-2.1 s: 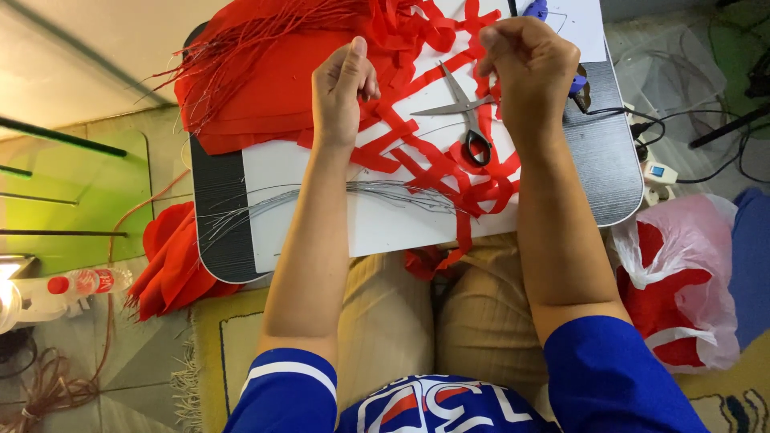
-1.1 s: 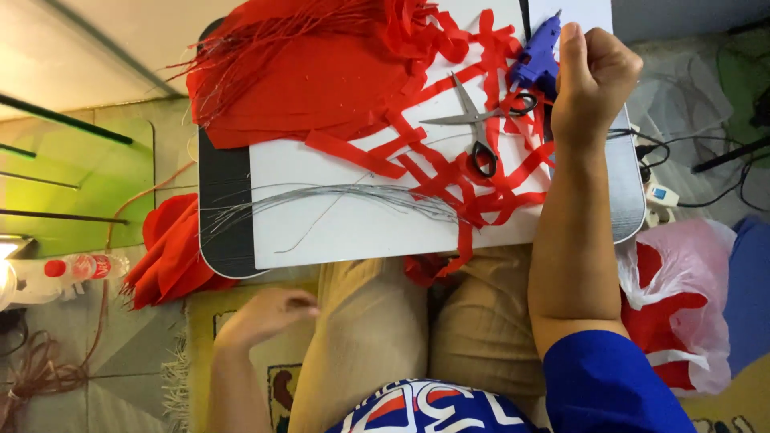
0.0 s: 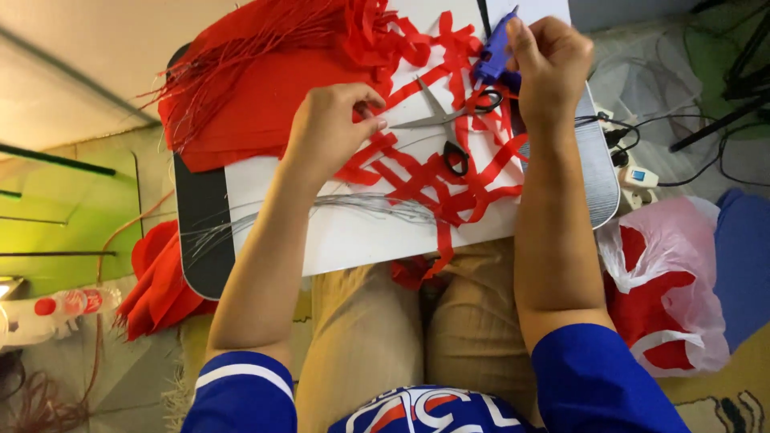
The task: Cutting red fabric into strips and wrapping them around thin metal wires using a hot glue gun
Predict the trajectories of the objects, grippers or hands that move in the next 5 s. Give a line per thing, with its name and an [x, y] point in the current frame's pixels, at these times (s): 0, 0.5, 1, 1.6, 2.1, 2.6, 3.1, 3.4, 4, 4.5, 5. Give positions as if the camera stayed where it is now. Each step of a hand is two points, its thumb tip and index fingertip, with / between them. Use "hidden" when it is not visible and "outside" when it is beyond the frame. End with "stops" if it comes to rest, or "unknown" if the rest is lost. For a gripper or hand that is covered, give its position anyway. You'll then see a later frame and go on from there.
blue hot glue gun: [496, 58] [496, 58] [496, 58] [496, 58] [496, 58] [496, 58] [496, 58] [496, 58] [496, 58] [508, 43] outside
single thin metal wire: [419, 140] [419, 140] [426, 137] [428, 142] [430, 137] [389, 96] [523, 31] outside [432, 105] [375, 128] [366, 120]
left hand: [378, 125]/[381, 105] [401, 144]/[400, 130] [402, 143]/[403, 141] [407, 134]/[405, 135] [400, 143]/[396, 138] [369, 116]/[370, 99] [386, 117]/[384, 103] [395, 149]/[397, 147] [420, 123]/[445, 136] [380, 76]/[412, 66] [376, 84]/[388, 76]
right hand: [514, 24]/[513, 45] [463, 81]/[465, 70] [453, 125]/[446, 115] [456, 138]/[467, 127] [466, 139]/[472, 137] [434, 99]/[435, 81] outside/[628, 11] outside [457, 48]/[450, 66] [528, 74]/[534, 41] [535, 47]/[550, 2]

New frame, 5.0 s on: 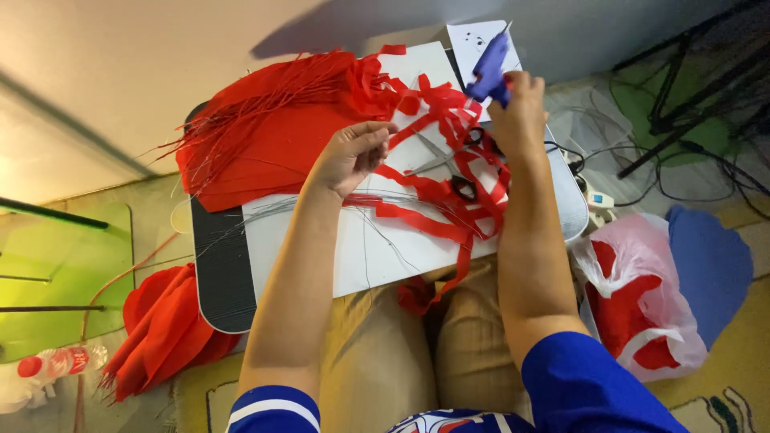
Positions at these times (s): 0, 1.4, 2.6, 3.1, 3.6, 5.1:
blue hot glue gun: [491, 72] [476, 102] [468, 108] [469, 106] [474, 105] [468, 112]
single thin metal wire: [373, 162] [389, 164] [387, 166] stops
right hand: [499, 106]/[507, 75] [454, 129]/[455, 143] [449, 135]/[452, 149] [449, 130]/[449, 147] [455, 127]/[456, 148] [450, 133]/[457, 153]

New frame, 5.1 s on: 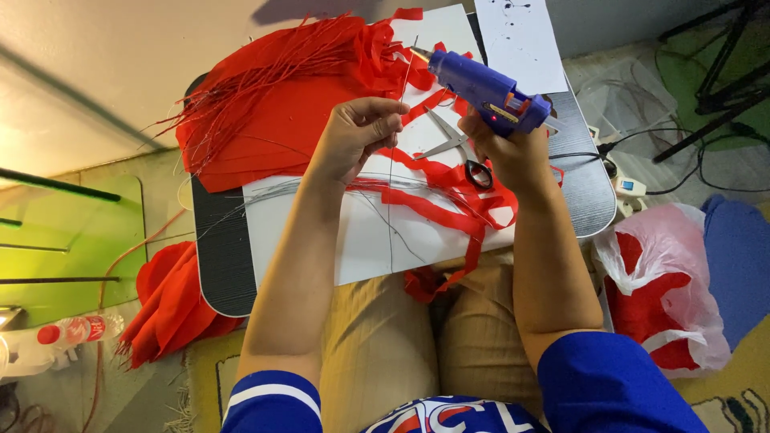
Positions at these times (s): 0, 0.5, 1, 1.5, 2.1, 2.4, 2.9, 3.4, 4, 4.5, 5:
blue hot glue gun: [484, 89] [499, 81] [483, 92] [487, 95] [519, 45] [516, 53] [512, 60] stops
single thin metal wire: [391, 152] [391, 152] [392, 153] [392, 151] [361, 152] [357, 147] [338, 153] [322, 151] [337, 160] [343, 155] [355, 158]
narrow red fabric strip: [423, 107] [423, 107] [423, 107] [423, 107] [423, 107] [423, 107] [411, 122] [421, 111] [433, 156] [422, 141] [398, 47]
left hand: [394, 115]/[401, 106] [394, 115]/[401, 107] [393, 117]/[400, 109] [391, 117]/[398, 107] [370, 106]/[378, 99] [360, 86]/[373, 90] [350, 96]/[351, 90] [309, 83]/[315, 82] [327, 94]/[330, 96] [349, 90]/[354, 89] [362, 96]/[368, 90]
right hand: [463, 112]/[470, 135] [478, 104]/[479, 137] [464, 118]/[477, 148] [471, 120]/[481, 140] [526, 78]/[543, 42] [526, 79]/[537, 49] [450, 107]/[451, 101] [454, 111]/[452, 96] [502, 177]/[515, 156] [418, 137]/[424, 133] [410, 40]/[412, 48]

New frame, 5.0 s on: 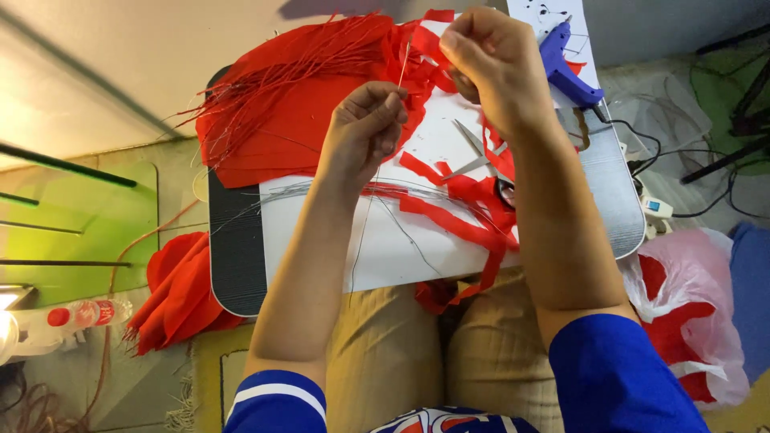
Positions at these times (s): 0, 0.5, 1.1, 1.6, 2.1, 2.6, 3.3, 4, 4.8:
single thin metal wire: [380, 162] [384, 176] [390, 170] [389, 170] [390, 170] [390, 172] [394, 176] [409, 168] [421, 172]
narrow red fabric strip: [436, 51] [445, 72] [447, 73] [442, 70] [454, 75] [486, 122] [490, 124] [479, 129] [460, 135]
left hand: [392, 98]/[399, 92] [401, 106]/[409, 102] [407, 112]/[415, 108] [405, 114]/[413, 108] [409, 114]/[418, 113] [414, 118]/[422, 118] [417, 129]/[427, 131] [419, 130]/[428, 129] [421, 123]/[419, 113]
right hand: [448, 42]/[450, 51] [430, 66]/[446, 60] [431, 61]/[448, 61] [446, 50]/[447, 57] [429, 69]/[434, 70] [445, 77]/[455, 72] [464, 96]/[464, 88] [447, 87]/[451, 83] [418, 86]/[417, 88]

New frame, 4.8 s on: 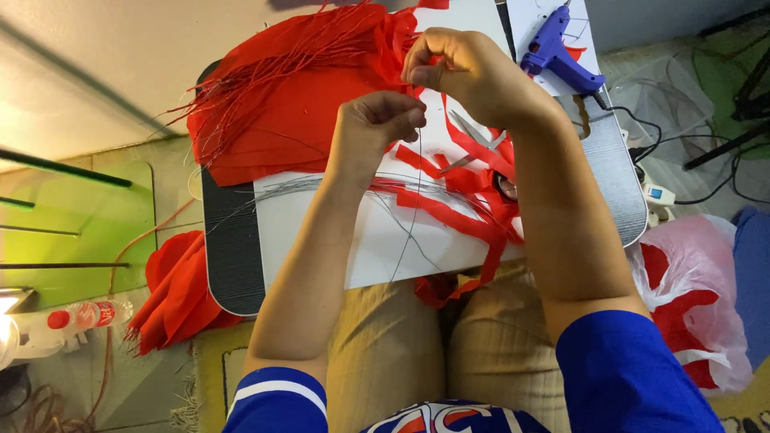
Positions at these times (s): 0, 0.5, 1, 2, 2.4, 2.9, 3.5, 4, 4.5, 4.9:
single thin metal wire: [420, 168] [428, 165] [437, 131] [409, 109] [423, 130] [451, 91] [460, 115] [449, 119] [458, 109] [443, 102]
narrow red fabric strip: [460, 130] [393, 77] [398, 94] [329, 195] [332, 162] [359, 169] [358, 182] [370, 177] [356, 184] [354, 185]
left hand: [419, 117]/[418, 107] [395, 109]/[393, 100] [371, 101]/[370, 86] [325, 73]/[326, 56] [320, 86]/[320, 70] [315, 70]/[350, 76] [361, 90]/[357, 56] [357, 83]/[360, 69] [362, 83]/[364, 73] [348, 74]/[353, 68]
right hand: [416, 78]/[415, 81] [418, 135]/[411, 148] [441, 141]/[432, 135] [547, 339]/[489, 339] [442, 142]/[424, 151] [489, 100]/[480, 94] [489, 107]/[480, 108] [464, 112]/[463, 110] [475, 114]/[473, 114] [464, 112]/[447, 122]

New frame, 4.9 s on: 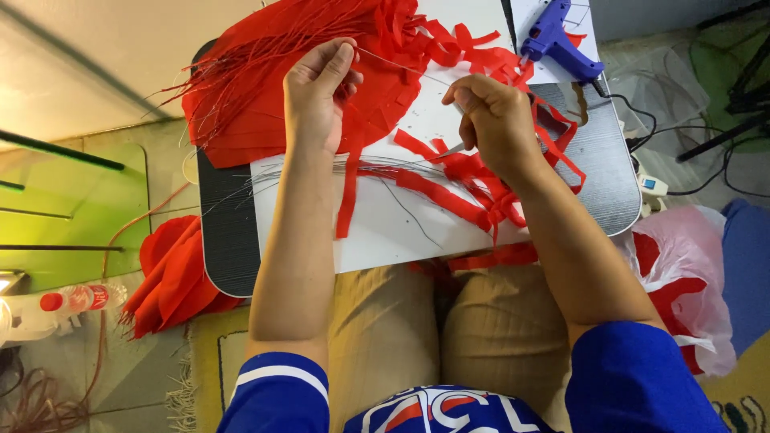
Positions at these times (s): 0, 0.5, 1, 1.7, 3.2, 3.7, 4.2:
blue hot glue gun: [553, 40] [553, 40] [553, 40] outside [417, 49] [417, 53] [420, 56]
single thin metal wire: [443, 83] [437, 85] [448, 75] [442, 72] [352, 43] stops
narrow red fabric strip: [351, 168] [343, 186] [340, 168] [339, 169] stops
left hand: [346, 51]/[350, 45] [350, 54]/[349, 56] [336, 57]/[339, 52] [325, 52]/[326, 45] [340, 46]/[337, 39] stops
right hand: [464, 94]/[446, 104] [452, 89]/[444, 97] [495, 36]/[500, 12] [591, 24]/outside [421, 99]/[432, 98] stops

